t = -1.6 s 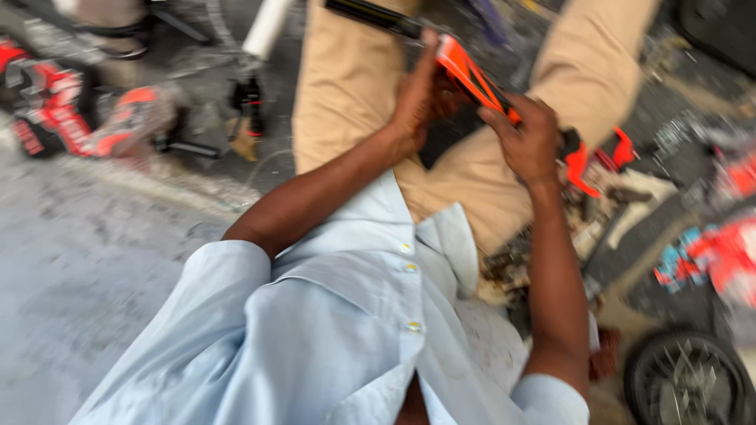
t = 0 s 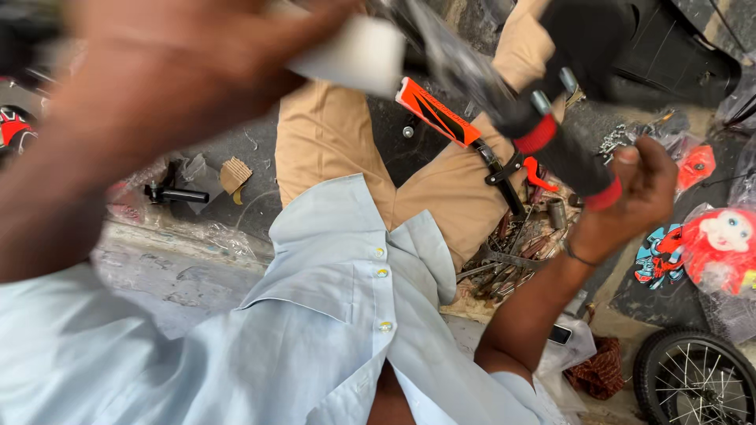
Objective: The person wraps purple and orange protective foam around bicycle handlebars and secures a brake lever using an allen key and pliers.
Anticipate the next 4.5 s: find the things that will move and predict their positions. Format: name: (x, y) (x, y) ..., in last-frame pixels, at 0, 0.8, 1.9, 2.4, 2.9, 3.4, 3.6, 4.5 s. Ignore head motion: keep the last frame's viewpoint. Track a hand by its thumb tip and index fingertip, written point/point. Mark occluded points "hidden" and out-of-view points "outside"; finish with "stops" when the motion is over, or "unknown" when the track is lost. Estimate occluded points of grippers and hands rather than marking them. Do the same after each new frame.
handlebar with orange pad: (437, 113) (437, 82) (475, 54) stops
handlebar with black and red grips: hidden (394, 153) hidden (409, 111) (409, 111) (409, 111) (415, 106) (415, 109)
purple Kids Bikes pad cover: hidden outside hidden hidden (301, 85) (464, 120) (525, 118) (514, 132)
right hand: (627, 147)/(639, 141) (445, 115)/(448, 76) (556, 142)/(581, 116) (562, 162)/(583, 146) (467, 148)/(533, 74) (484, 126)/(491, 121) (542, 131)/(547, 131) (541, 139)/(555, 131)

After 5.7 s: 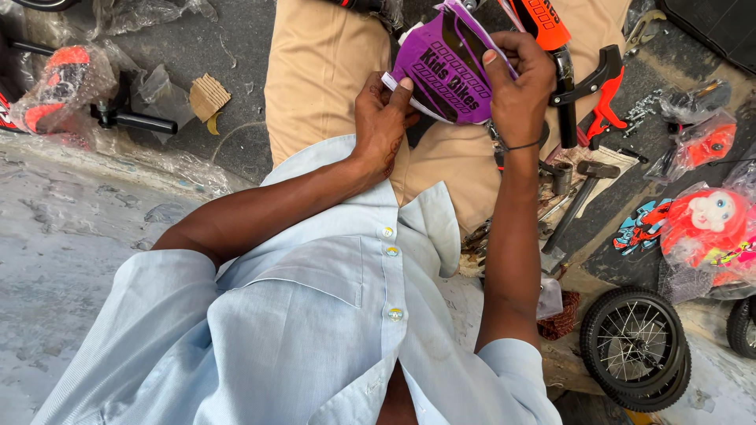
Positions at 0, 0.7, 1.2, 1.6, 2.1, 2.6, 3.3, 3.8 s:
handlebar with black and red grips: (439, 83) (433, 88) (437, 85) (441, 84) (447, 78) (451, 71) (454, 71) (452, 78)
purple Kids Bikes pad cover: (449, 68) (432, 57) (430, 69) (435, 73) (440, 69) (441, 61) (444, 67) (444, 75)
left hand: (410, 78)/(409, 87) (399, 73)/(402, 76) (418, 96)/(423, 82) (430, 87)/(429, 87) (423, 85)/(432, 95) (432, 84)/(434, 99) (442, 55)/(435, 81) (434, 46)/(432, 50)
right hand: (485, 50)/(490, 42) (427, 90)/(438, 66) (445, 75)/(454, 50) (453, 78)/(451, 54) (442, 85)/(457, 54) (446, 82)/(461, 60) (445, 91)/(463, 57) (470, 113)/(465, 83)

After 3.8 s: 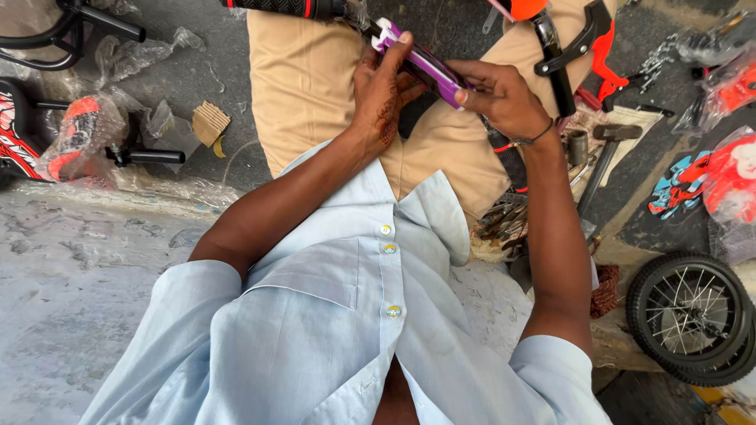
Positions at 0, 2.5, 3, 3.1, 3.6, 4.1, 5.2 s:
handlebar with orange pad: (526, 8) outside (535, 5) (556, 31) (461, 9) (460, 14) (397, 3)
orange and black brake lever: hidden hidden (648, 86) (648, 86) (648, 86) (648, 86) (673, 110)
left hand: (405, 38)/(407, 42) outside unknown
right hand: (454, 97)/(446, 69) (536, 81)/(563, 61) (543, 65)/(567, 55) (548, 61)/(569, 48) (538, 95)/(560, 82) (525, 102)/(552, 82) (607, 98)/(614, 93)

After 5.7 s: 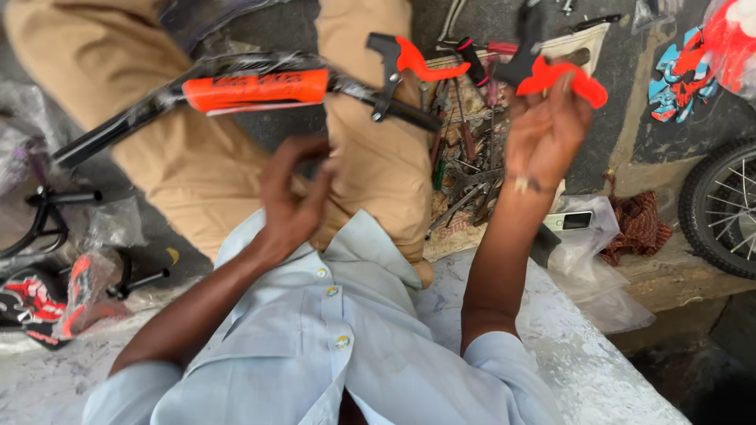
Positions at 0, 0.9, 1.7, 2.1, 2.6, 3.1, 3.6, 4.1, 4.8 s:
handlebar with orange pad: (255, 91) (255, 91) (255, 91) (255, 91) (255, 91) (288, 110) (286, 96) (294, 93) (299, 85)
orange and black brake lever: (543, 71) (346, 212) (334, 197) (248, 160) (194, 149) (89, 152) (103, 129) (116, 129) (118, 126)
left hand: (335, 159)/(323, 136) (304, 239)/(249, 208) (279, 209)/(269, 169) (226, 172)/(270, 186) (154, 150)/(202, 185) (19, 142)/(70, 147) (57, 134)/(110, 149) (65, 128)/(109, 143) (77, 128)/(102, 129)
right hand: (563, 87)/(560, 71) (392, 163)/(364, 178) (355, 152)/(342, 144) (319, 144)/(304, 126) (326, 138)/(316, 135) (181, 146)/(163, 117) (154, 146)/(149, 116) (160, 136)/(167, 118) (161, 135)/(154, 110)

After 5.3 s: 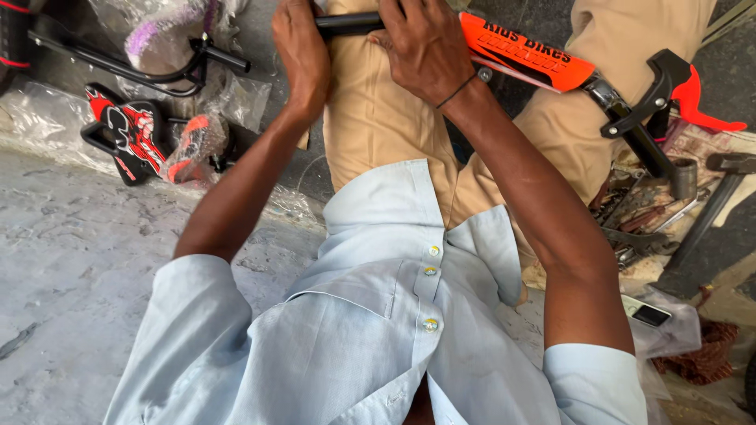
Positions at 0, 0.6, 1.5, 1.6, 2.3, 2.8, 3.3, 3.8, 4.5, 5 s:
orange and black brake lever: (314, 9) (303, 14) outside outside hidden hidden (583, 133) (597, 125) (600, 123) (600, 137)
allen key: hidden hidden hidden hidden hidden hidden hidden (554, 211) (538, 180) (540, 171)
left hand: outside/(308, 18) outside/(305, 28) outside/(304, 30) outside/(302, 28) (259, 32)/(262, 48) (288, 28)/(285, 22) (510, 129)/(509, 91) (537, 116)/(523, 109) (547, 127)/(525, 124) (555, 127)/(530, 120)
right hand: (372, 38)/(385, 5) (371, 41)/(382, 15) (393, 36)/(399, 28) (388, 35)/(395, 28) (564, 158)/(597, 139) (633, 209)/(642, 199) (566, 200)/(567, 197) (569, 231)/(552, 222) (555, 197)/(531, 202) (545, 189)/(523, 181)

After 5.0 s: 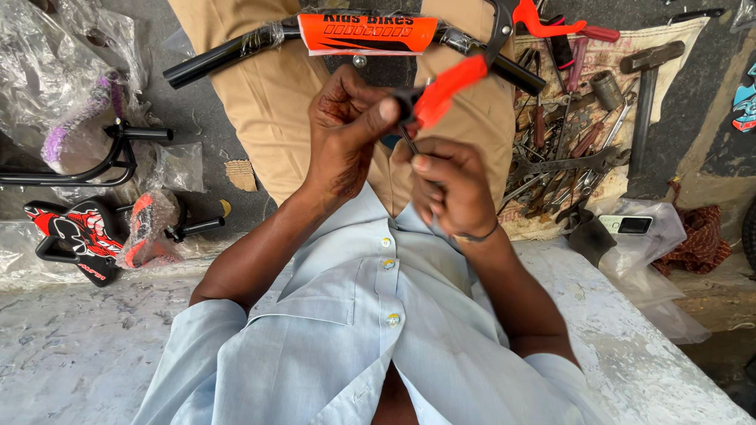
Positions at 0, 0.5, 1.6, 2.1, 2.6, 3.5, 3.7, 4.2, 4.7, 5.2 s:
handlebar with orange pad: (366, 32) (366, 32) (366, 32) (417, 14) (401, 10) outside outside (344, 15) (346, 16) (350, 24)
orange and black brake lever: (435, 97) (410, 79) (44, 105) (98, 113) (92, 89) (475, 104) (496, 117) (627, 67) (598, 50) (601, 43)
left hand: (389, 102)/(371, 103) (374, 99)/(356, 109) (69, 107)/(115, 108) (110, 116)/(146, 102) (120, 106)/(159, 91) (474, 101)/(474, 53) (495, 95)/(502, 16) (487, 87)/(527, 25) (504, 95)/(512, 15) (524, 101)/(511, 17)
right hand: (421, 159)/(403, 157) (412, 183)/(401, 155) (426, 66)/(435, 32) (311, 18)/(278, 0) unknown

